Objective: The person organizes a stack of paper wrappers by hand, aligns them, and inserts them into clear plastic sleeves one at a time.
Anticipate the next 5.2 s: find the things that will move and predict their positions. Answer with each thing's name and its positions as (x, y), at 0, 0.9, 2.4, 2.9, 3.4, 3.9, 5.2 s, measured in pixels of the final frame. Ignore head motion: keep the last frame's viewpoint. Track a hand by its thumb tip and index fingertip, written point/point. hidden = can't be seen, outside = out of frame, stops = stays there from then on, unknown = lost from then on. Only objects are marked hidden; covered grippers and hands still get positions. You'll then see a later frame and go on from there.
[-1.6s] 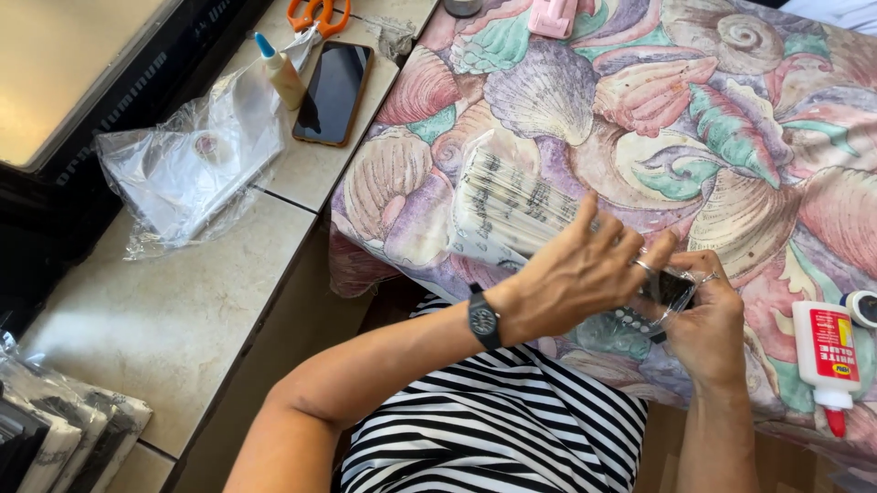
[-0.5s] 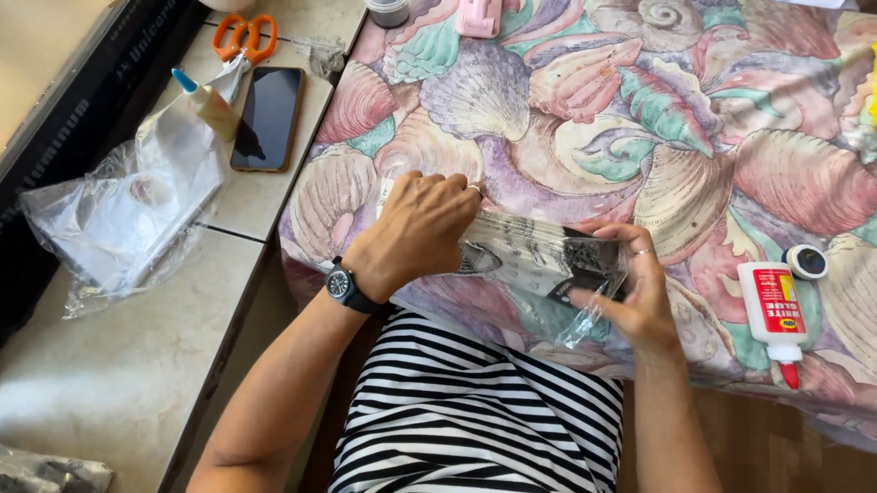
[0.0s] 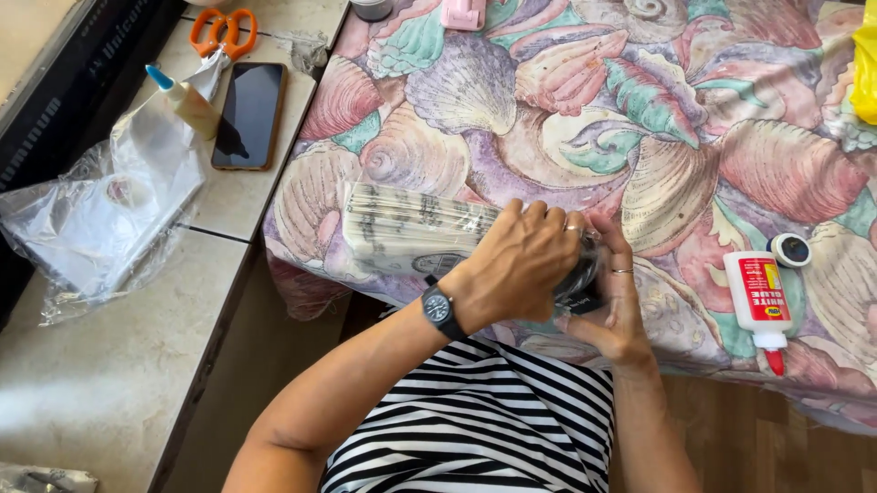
bundle of folded wrappers in clear plastic sleeve: (459, 244) (631, 188) (677, 153) (683, 200) (583, 252) (573, 268) (576, 260)
left hand: (527, 285)/(562, 229) (653, 146)/outside (661, 127)/outside (717, 196)/outside (504, 193)/(492, 191) (485, 238)/(496, 220) (491, 213)/(494, 213)
right hand: (547, 331)/(596, 220) (625, 195)/(667, 23) (677, 207)/(768, 48) (698, 138)/(750, 64) (697, 266)/(719, 251) (704, 284)/(708, 281) (673, 276)/(687, 281)

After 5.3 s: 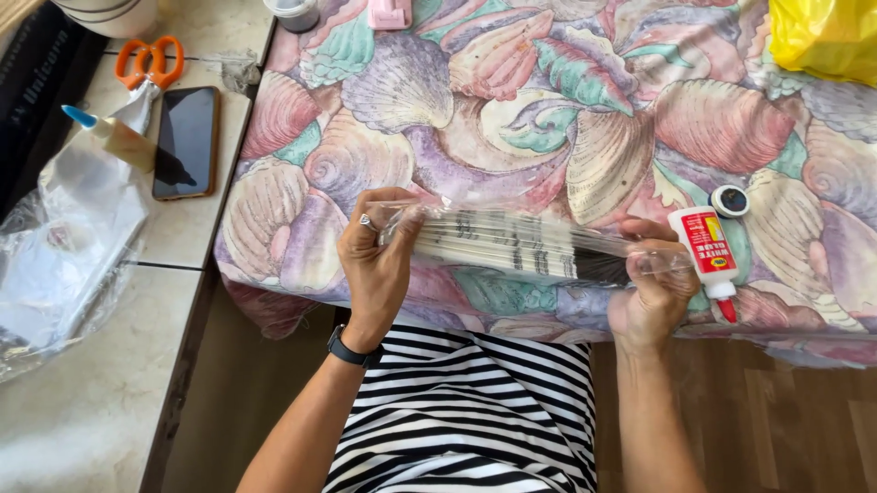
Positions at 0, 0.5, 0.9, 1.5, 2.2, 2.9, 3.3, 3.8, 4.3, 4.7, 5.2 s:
bundle of folded wrappers in clear plastic sleeve: (514, 246) (493, 246) (493, 245) (471, 253) (481, 242) (471, 245) (477, 242) (476, 242) (468, 242) (480, 215) (471, 226)
left hand: (422, 210)/(424, 211) (404, 207)/(405, 207) (404, 207)/(397, 205) (391, 173)/(381, 176) (509, 286)/(523, 219) (498, 271)/(512, 213) (424, 201)/(441, 152) (416, 192)/(403, 178) (408, 161)/(385, 169) (387, 142)/(371, 145) (393, 207)/(368, 146)
right hand: (629, 248)/(634, 251) (619, 237)/(622, 251) (614, 235)/(622, 250) (589, 204)/(597, 214) (569, 202)/(579, 214) (555, 237)/(561, 239) (584, 229)/(592, 227) (599, 234)/(596, 222) (574, 233)/(587, 204) (614, 224)/(634, 223) (600, 240)/(620, 237)

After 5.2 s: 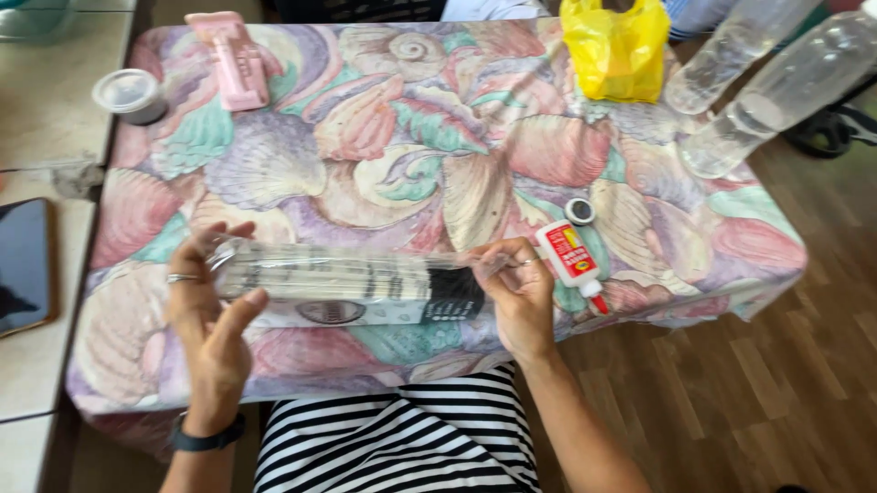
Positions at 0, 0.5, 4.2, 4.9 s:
bundle of folded wrappers in clear plastic sleeve: (349, 285) (364, 287) outside outside
left hand: (261, 287)/(222, 232) (288, 270)/(258, 256) outside/(41, 467) outside
right hand: (475, 267)/(489, 261) (461, 289)/(495, 238) unknown

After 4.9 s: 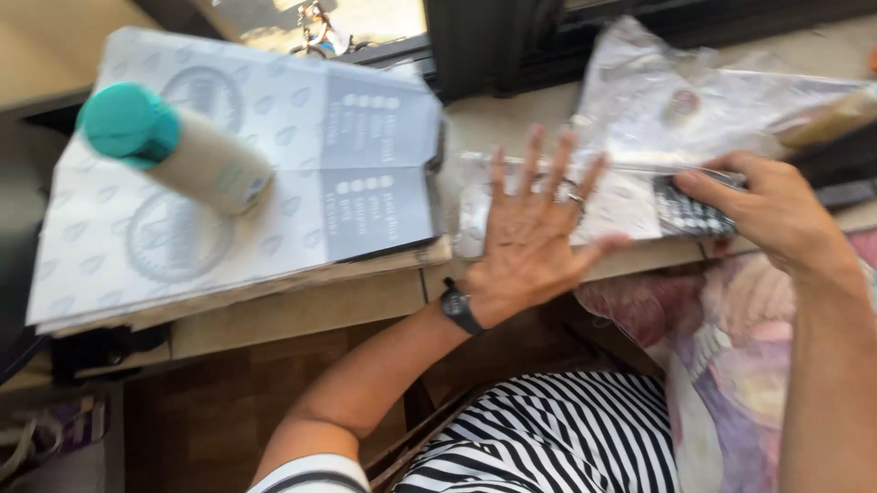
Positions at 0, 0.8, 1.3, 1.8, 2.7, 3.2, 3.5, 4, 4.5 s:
bundle of folded wrappers in clear plastic sleeve: (603, 203) (642, 192) stops
white bottle with teal cap: (178, 153) (178, 153) (352, 111) hidden hidden hidden hidden hidden outside
left hand: (619, 235)/(593, 145) (435, 396)/(441, 390) outside outside/(98, 277) (32, 314)/(92, 264) outside/(57, 255) outside/(61, 252) (3, 335)/(71, 249) outside/(49, 284)
right hand: (680, 179)/(687, 186) (420, 180)/(474, 38) (304, 140)/(333, 83) unknown

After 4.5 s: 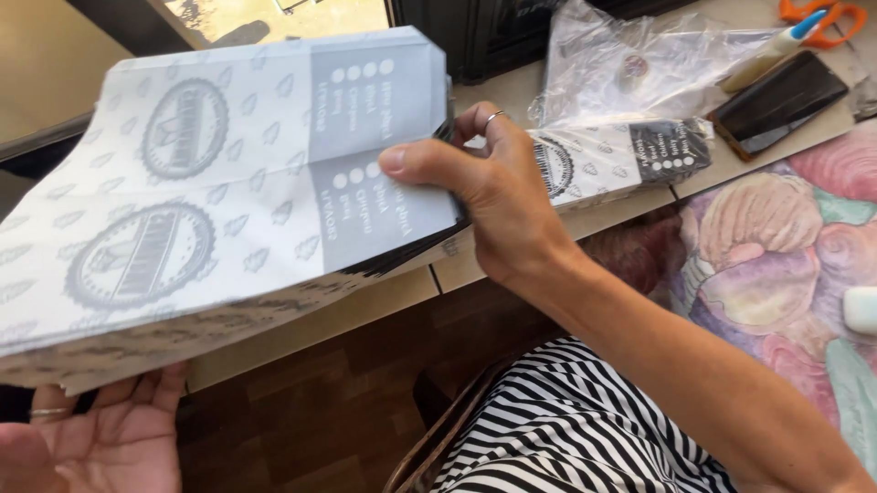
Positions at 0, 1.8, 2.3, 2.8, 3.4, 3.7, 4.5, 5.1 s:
stack of unfolded printed paper wrappers: (233, 199) (250, 230) (475, 258) (822, 419) outside outside outside (807, 486)
left hand: (5, 423)/(50, 349) (112, 369)/(88, 342) unknown
right hand: (395, 163)/(444, 144) (424, 220)/(448, 173) (736, 382)/(725, 287) outside outside outside outside outside

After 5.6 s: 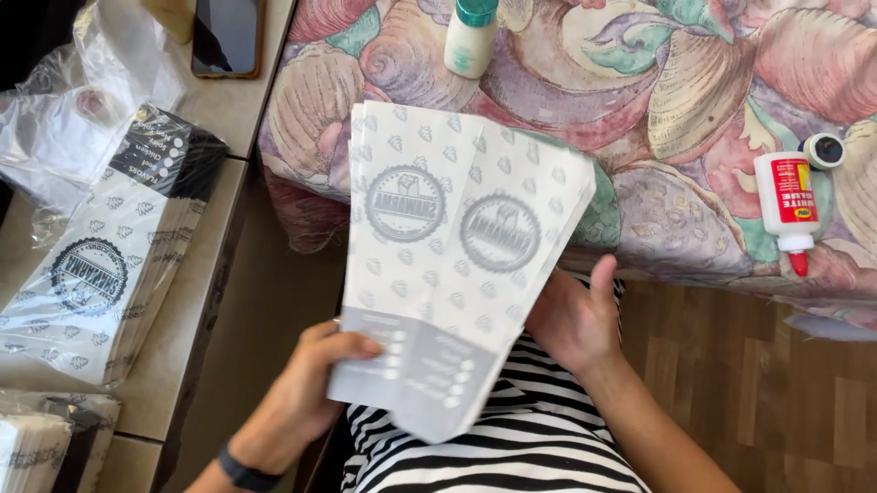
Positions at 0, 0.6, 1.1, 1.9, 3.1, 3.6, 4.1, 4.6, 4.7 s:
stack of unfolded printed paper wrappers: (449, 260) (405, 255) (399, 279) (616, 96) (611, 54) (607, 85) (607, 80) (623, 83) (617, 78)
left hand: (376, 353)/(391, 334) (251, 362)/(305, 329) (303, 347)/(307, 327) (441, 157)/(417, 68) (462, 143)/(415, 55) (459, 149)/(412, 55) (462, 143)/(382, 31) (457, 158)/(391, 73) (455, 154)/(382, 58)
right hand: (611, 258)/(513, 251) (578, 236)/(521, 209) (518, 271)/(502, 225) (647, 188)/(689, 129) (727, 188)/outside (659, 159)/outside (668, 144)/outside (662, 162)/(747, 59) (662, 164)/(772, 61)

